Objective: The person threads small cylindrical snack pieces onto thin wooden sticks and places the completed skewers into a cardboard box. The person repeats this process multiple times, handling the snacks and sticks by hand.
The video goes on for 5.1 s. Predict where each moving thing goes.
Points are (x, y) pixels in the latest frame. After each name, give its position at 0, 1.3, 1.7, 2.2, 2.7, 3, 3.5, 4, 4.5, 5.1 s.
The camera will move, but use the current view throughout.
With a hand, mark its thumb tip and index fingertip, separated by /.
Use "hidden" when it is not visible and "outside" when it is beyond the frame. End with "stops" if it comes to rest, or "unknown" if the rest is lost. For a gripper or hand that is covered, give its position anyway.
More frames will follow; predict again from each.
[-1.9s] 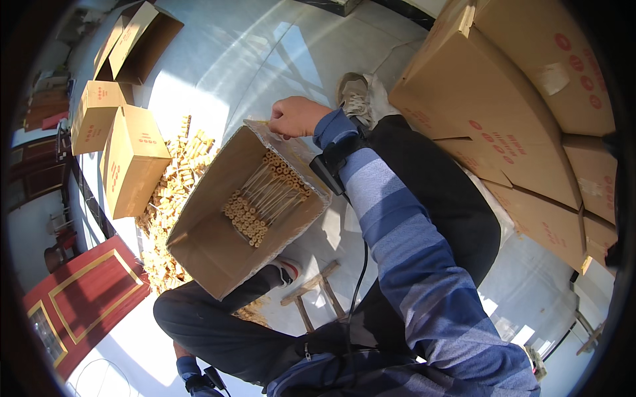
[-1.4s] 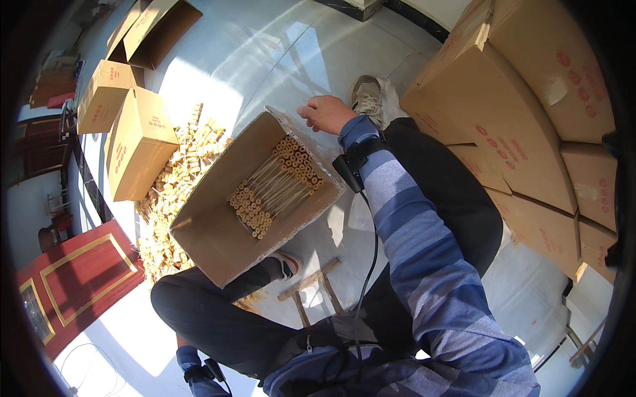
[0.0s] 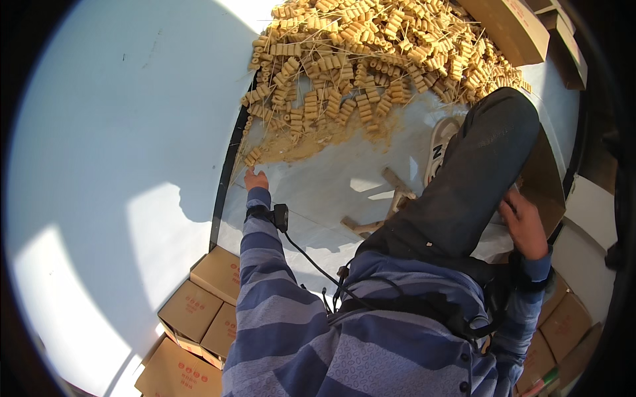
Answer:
wooden skewer of snack rolls: (252, 157) (293, 159) (299, 136) (374, 119) (447, 147) (467, 134) (445, 129) (453, 131) (501, 163) (519, 216)
single cylindrical snack piece: hidden hidden hidden hidden hidden hidden hidden hidden (427, 98) (513, 156)
left hand: (261, 171)/(253, 166) (297, 166)/(283, 159) (304, 135)/(300, 136) (376, 114)/(379, 115) (440, 133)/(442, 125) (407, 136)/(405, 131) (363, 141)/(362, 134) (375, 139)/(371, 130) (421, 99)/(428, 93) (511, 159)/(512, 147)
right hand: (503, 204)/(503, 201) (500, 211)/(497, 209) (498, 215)/(496, 211) (430, 189)/(430, 172) (429, 175)/(426, 179) (449, 157)/(439, 163) (447, 162)/(433, 164) (454, 165)/(439, 165) (512, 209)/(494, 212) (518, 261)/(504, 255)

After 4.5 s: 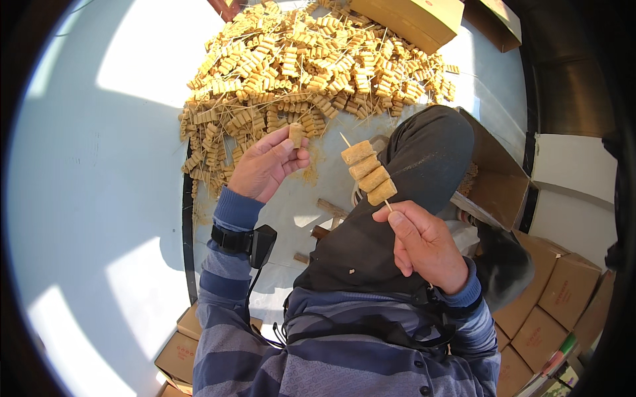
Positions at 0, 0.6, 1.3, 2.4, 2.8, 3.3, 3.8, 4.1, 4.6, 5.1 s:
wooden skewer of snack rolls: (369, 173) (407, 221) (409, 220) (409, 221) (408, 224) (413, 224) (411, 224) (410, 222) (408, 219) (408, 225)
single cylindrical snack piece: (295, 135) (369, 163) (378, 163) (381, 169) (384, 172) (387, 169) (383, 169) (390, 172) (378, 167) (382, 172)
left hand: (285, 139)/(300, 129) (353, 171)/(370, 153) (379, 183)/(372, 157) (361, 162)/(387, 162) (362, 163)/(391, 166) (374, 178)/(381, 160) (375, 186)/(374, 169) (380, 193)/(382, 177) (369, 185)/(365, 156) (364, 185)/(376, 164)
right hand: (394, 216)/(378, 224) (425, 267)/(409, 264) stops

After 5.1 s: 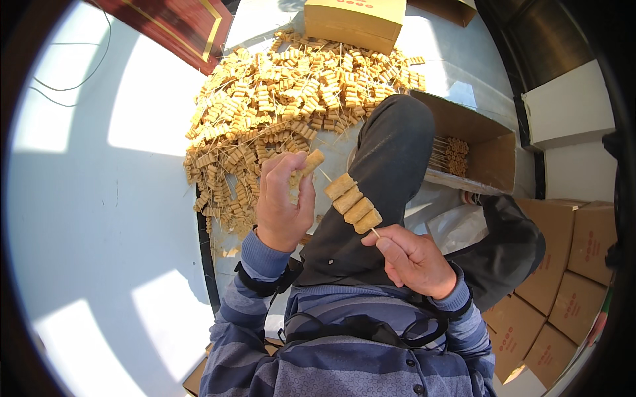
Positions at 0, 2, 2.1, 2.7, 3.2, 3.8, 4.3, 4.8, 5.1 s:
wooden skewer of snack rolls: (354, 203) (345, 218) (345, 218) (345, 220) (343, 208) (321, 195) (324, 159) (298, 199) (293, 214)
single cylindrical snack piece: (312, 162) (307, 181) (307, 182) (318, 194) (320, 184) (300, 177) (308, 140) (285, 191) (281, 211)
left hand: (306, 178)/(298, 155) (290, 180)/(305, 175) (290, 181)/(305, 176) (301, 197)/(312, 190) (318, 195)/(328, 169) (299, 186)/(314, 169) (238, 228)/(232, 228) (220, 217)/(205, 221) (232, 210)/(218, 216)
right hand: (381, 243)/(370, 243) (378, 255)/(361, 252) (378, 255)/(361, 253) (374, 258)/(359, 253) (377, 245)/(360, 254) (374, 239)/(362, 245) (352, 204)/(347, 220) (319, 219)/(316, 232) (311, 221)/(309, 234)

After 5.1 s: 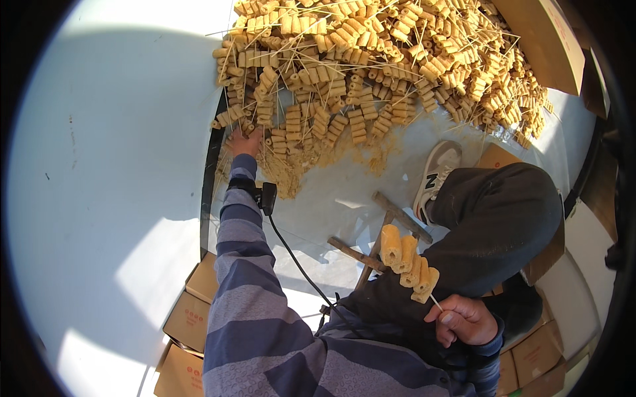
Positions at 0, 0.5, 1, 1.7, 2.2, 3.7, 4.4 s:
wooden skewer of snack rolls: (410, 265) (423, 262) (430, 254) (422, 255) (437, 246) (448, 255) (499, 240)
single cylindrical snack piece: (391, 244) (408, 235) (417, 225) (406, 229) (426, 216) (439, 222) (516, 214)
small bunch of snack skewers: hidden hidden hidden hidden hidden (366, 132) (362, 164)
left hand: (262, 128)/(237, 126) (340, 133)/(316, 129) (253, 139)/(249, 139) (287, 139)/(274, 131) (336, 138)/(331, 129) (347, 174)/(351, 170) (375, 245)/(381, 238)
right hand: (444, 316)/(428, 317) (449, 315)/(434, 318) (450, 312)/(435, 315) (448, 311)/(433, 314) (452, 307)/(438, 311) (462, 313)/(446, 317) (468, 301)/(450, 297)

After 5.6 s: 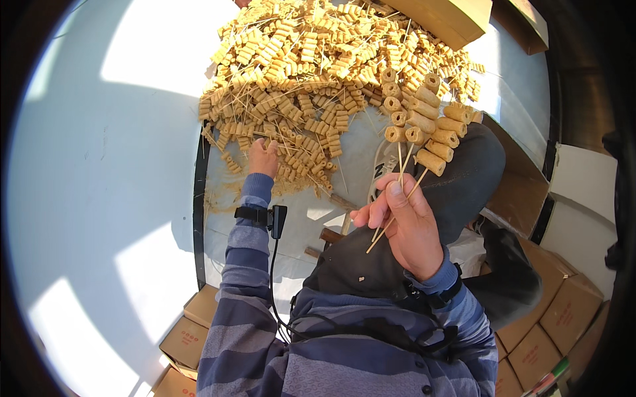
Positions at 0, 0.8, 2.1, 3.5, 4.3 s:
small bunch of snack skewers: (409, 109) (375, 115) (501, 167) (490, 184) (490, 177)
bundle of snack skewers: hidden hidden (426, 174) (468, 199) (429, 178)
left hand: (279, 142)/(271, 141) (273, 145)/(276, 151) (424, 252)/(430, 239) (462, 193)/(478, 160) (412, 161)/(441, 154)
right hand: (398, 181)/(377, 184) (365, 185)/(346, 193) (453, 238)/(435, 230) (457, 255)/(440, 247) (463, 245)/(436, 238)

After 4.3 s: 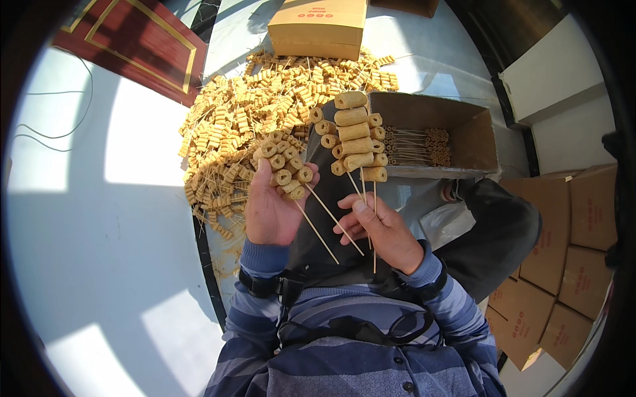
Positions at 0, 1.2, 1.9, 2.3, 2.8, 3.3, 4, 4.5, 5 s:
small bunch of snack skewers: (353, 137) (365, 142) (348, 152) (348, 167) (359, 157) hidden hidden hidden hidden
bundle of snack skewers: (284, 166) (291, 173) (288, 170) (293, 171) (294, 176) (337, 177) (363, 154) (415, 140) (452, 113)
left hand: (258, 161)/(289, 146) (256, 174)/(288, 141) (250, 178)/(286, 136) (258, 174)/(299, 132) (256, 181)/(300, 139) (298, 180)/(334, 138) (336, 141)/(364, 123) (403, 148)/(410, 129) (460, 124)/(443, 88)
right hand: (359, 202)/(341, 210) (365, 205)/(354, 210) (366, 205)/(354, 210) (359, 216)/(348, 225) (374, 201)/(364, 199) (370, 213)/(363, 227) (396, 214)/(425, 154) (407, 184)/(438, 135) (528, 140)/(529, 130)

